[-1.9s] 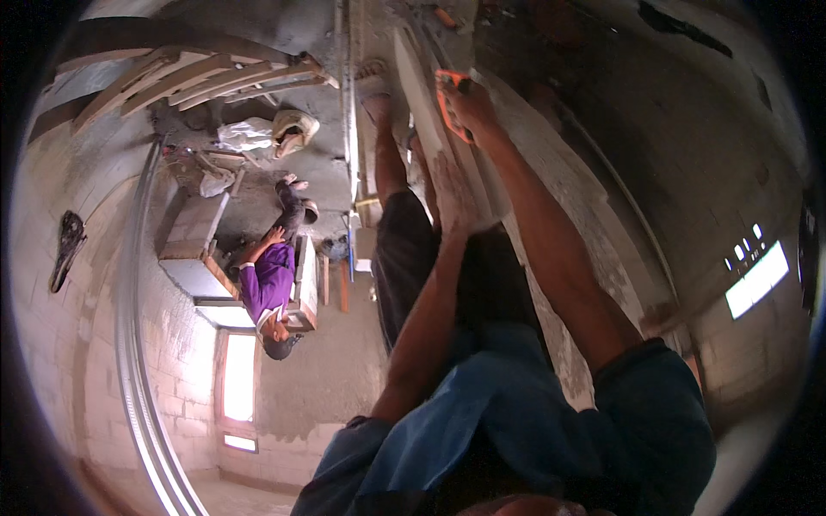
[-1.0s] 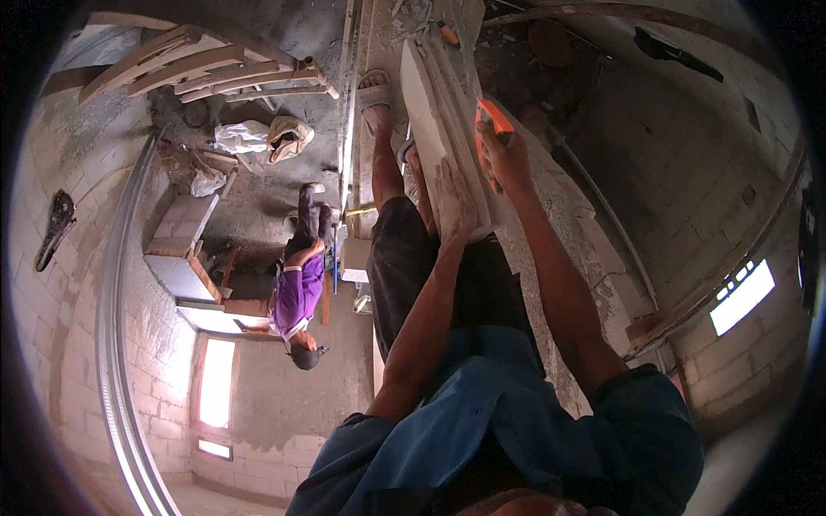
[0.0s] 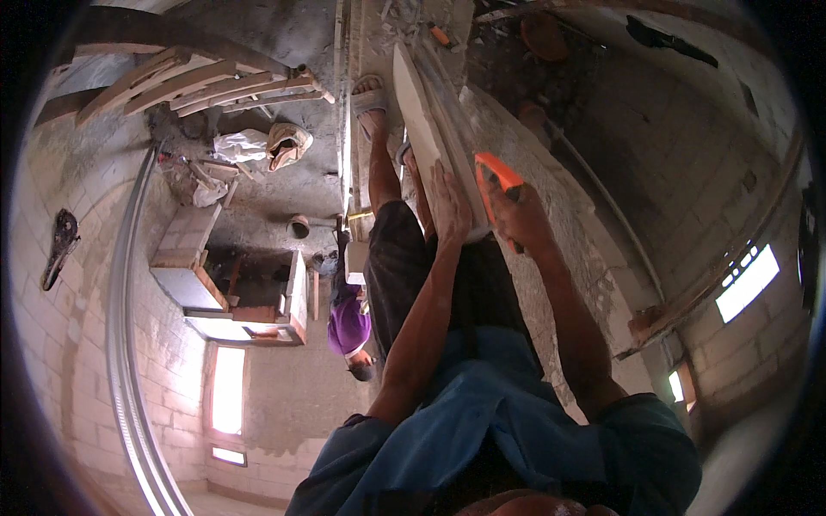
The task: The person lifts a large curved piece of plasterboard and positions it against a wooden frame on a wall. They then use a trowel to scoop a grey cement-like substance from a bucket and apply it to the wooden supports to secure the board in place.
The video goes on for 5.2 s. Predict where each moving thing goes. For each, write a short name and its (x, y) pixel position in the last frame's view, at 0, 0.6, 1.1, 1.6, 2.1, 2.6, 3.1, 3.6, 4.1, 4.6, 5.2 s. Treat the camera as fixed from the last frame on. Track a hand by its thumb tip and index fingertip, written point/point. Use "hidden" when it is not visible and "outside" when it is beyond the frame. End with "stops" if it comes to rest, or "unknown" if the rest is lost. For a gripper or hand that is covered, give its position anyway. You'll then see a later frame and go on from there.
hand saw with orange handle: (476, 148) (487, 198) (459, 140) (463, 127) (461, 123) (456, 142) (479, 183) (462, 160) (486, 226) (488, 226) (471, 170)
right hand: (489, 191)/(492, 203) (493, 227)/(497, 222) (467, 158)/(473, 153) (476, 139)/(478, 140) (478, 135)/(483, 143) (480, 162)/(485, 154) (500, 177)/(501, 157) (487, 177)/(490, 174) (513, 245)/(516, 253) (515, 269)/(513, 270) (494, 190)/(505, 215)

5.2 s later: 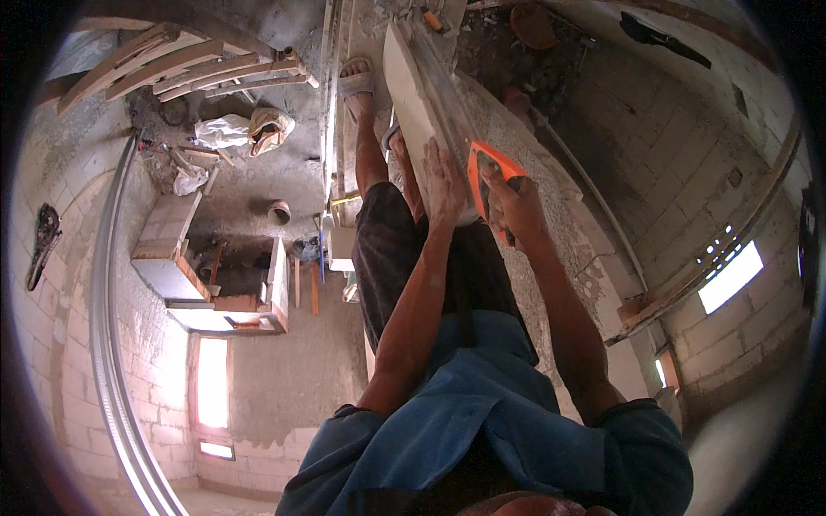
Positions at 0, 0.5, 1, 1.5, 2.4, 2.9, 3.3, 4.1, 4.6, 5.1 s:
grooved pale grey concrete block: (427, 116) (426, 118) (434, 112) (444, 98) (418, 126) (397, 127) (469, 166) (740, 214) (789, 302) (768, 288)
hand saw with orange handle: (470, 139) (479, 132) (513, 68) (454, 15) (549, 23) stops
left hand: (449, 163)/(433, 144) (444, 154)/(431, 138) (446, 155)/(428, 134) (434, 140)/(438, 114) (418, 94)/(423, 70) (412, 50)/(388, 59) (418, 130)/(441, 129) (668, 174)/(646, 152) (790, 248)/(779, 220) (773, 239)/(761, 205)
right hand: (486, 168)/(497, 195) (508, 146)/(512, 168) (491, 115)/(502, 106) (456, 25)/(459, 17) (440, 132)/(417, 130) (441, 118)/(421, 117) (500, 187)/(520, 154) (656, 367)/(713, 343) (750, 372)/(780, 368) (737, 346)/(767, 342)

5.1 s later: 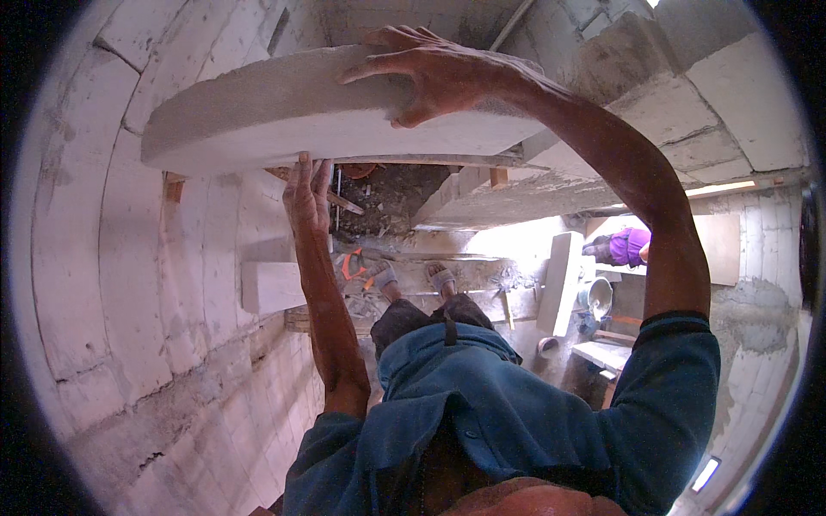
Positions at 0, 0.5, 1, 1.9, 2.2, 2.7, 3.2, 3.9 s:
grooved pale grey concrete block: (329, 114) (355, 112) (358, 97) (326, 109) (321, 113) (334, 112) (363, 110) (376, 109)
left hand: (303, 158)/(306, 153) (323, 154)/(329, 152) (348, 162)/(345, 151) (188, 140)/(196, 133) (203, 141)/(194, 120) (216, 138)/(202, 127) (194, 148)/(198, 150) (228, 158)/(224, 155)
right hand: (403, 117)/(348, 78) (427, 119)/(376, 78) (443, 113)/(391, 72) (451, 123)/(398, 63) (460, 124)/(425, 60) (470, 127)/(432, 67) (475, 127)/(444, 57) (487, 132)/(453, 66)

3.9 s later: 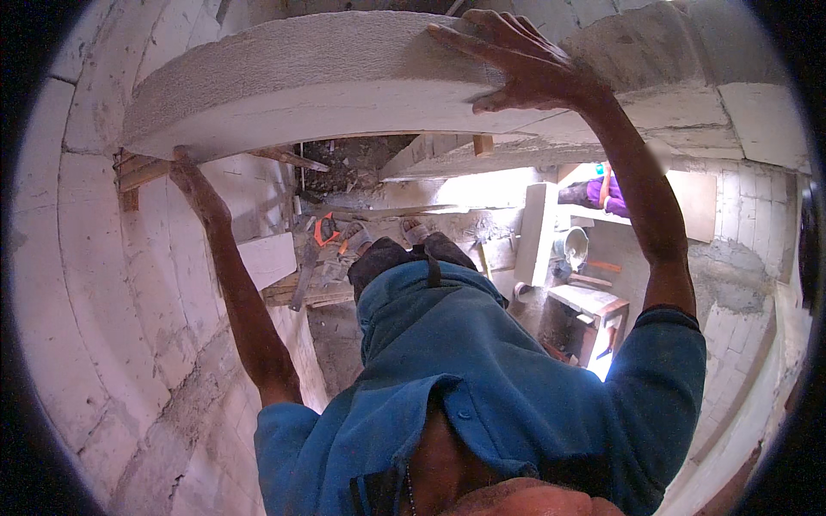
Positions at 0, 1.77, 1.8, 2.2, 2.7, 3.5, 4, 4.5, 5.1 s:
grooved pale grey concrete block: (348, 80) (348, 69) (350, 65) (337, 81) (279, 91) (289, 86) (313, 76) (384, 58) (414, 40)
left hand: (182, 156)/(177, 149) (111, 159)/(126, 138) (113, 157)/(128, 136) (126, 138)/(159, 110) (142, 151)/(159, 126) (225, 161)/(245, 128) (236, 161)/(261, 136) (272, 162)/(294, 134) (245, 159)/(282, 123)
right hand: (479, 103)/(445, 30) (490, 131)/(477, 127) (491, 133)/(478, 128) (502, 143)/(501, 133) (370, 86)/outside (422, 116)/(401, 12) (461, 117)/(462, 13) (576, 145)/(581, 60) (633, 147)/(631, 84)

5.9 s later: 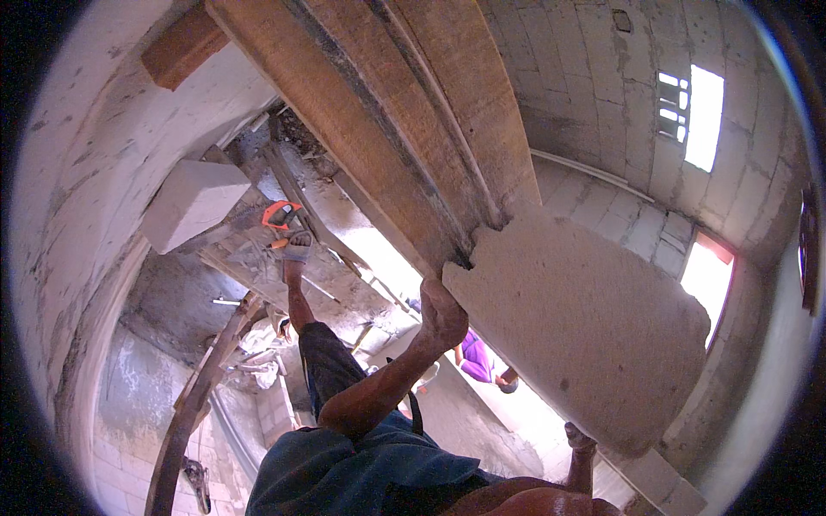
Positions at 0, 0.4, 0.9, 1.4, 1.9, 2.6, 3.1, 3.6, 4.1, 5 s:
grooved pale grey concrete block: (581, 329) (579, 308) (557, 297) (574, 342) (693, 436) outside (298, 398) (316, 345) (316, 331) (292, 338)
left hand: (437, 284)/(478, 275) (424, 275)/(455, 250) (478, 339)/(469, 316) (519, 341)/(505, 309) outside/(654, 467) outside (311, 431)/(257, 429) (298, 325)/(268, 324) (296, 307)/(268, 307) (288, 342)/(278, 340)
right hand: (570, 426)/(591, 412) (569, 421)/(596, 403) (557, 412)/(632, 365) (570, 405)/(641, 357) (624, 434)/(687, 418) outside/(584, 503) (329, 359)/(312, 346) (319, 311)/(312, 314) (324, 309)/(325, 309) (288, 216)/(279, 209)

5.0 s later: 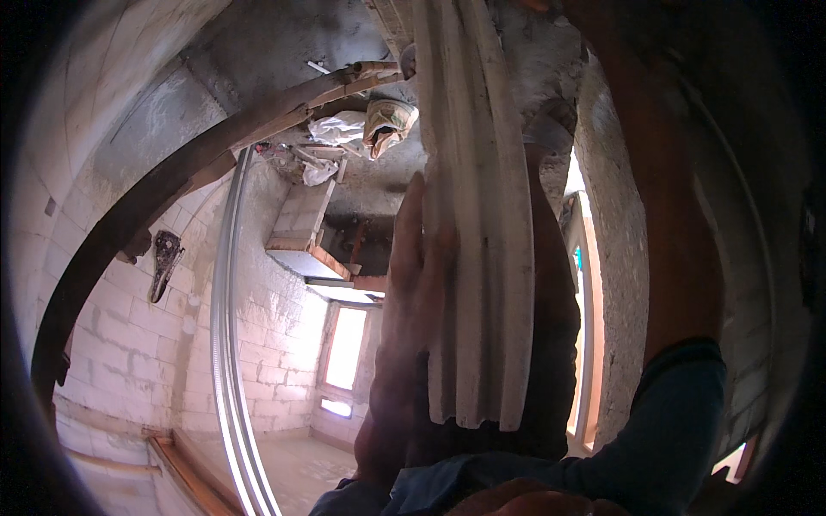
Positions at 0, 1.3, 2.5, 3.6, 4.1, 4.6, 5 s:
grooved pale grey concrete block: (475, 206) (508, 229) (506, 239) (515, 218) (531, 221) (506, 201) (513, 192)
hand saw with orange handle: hidden (555, 278) (550, 277) outside outside outside outside
left hand: (462, 218)/(418, 178) (506, 310)/(466, 265) (509, 304)/(473, 260) (527, 295)/(501, 237) (534, 280)/(512, 224) (535, 275)/(516, 223) (536, 269)/(523, 220)
right hand: outside (559, 299)/(602, 223) (534, 297)/(557, 258) (544, 475)/(576, 443) (554, 502)/(582, 479) (537, 493)/(568, 462) (554, 488)/(577, 446)

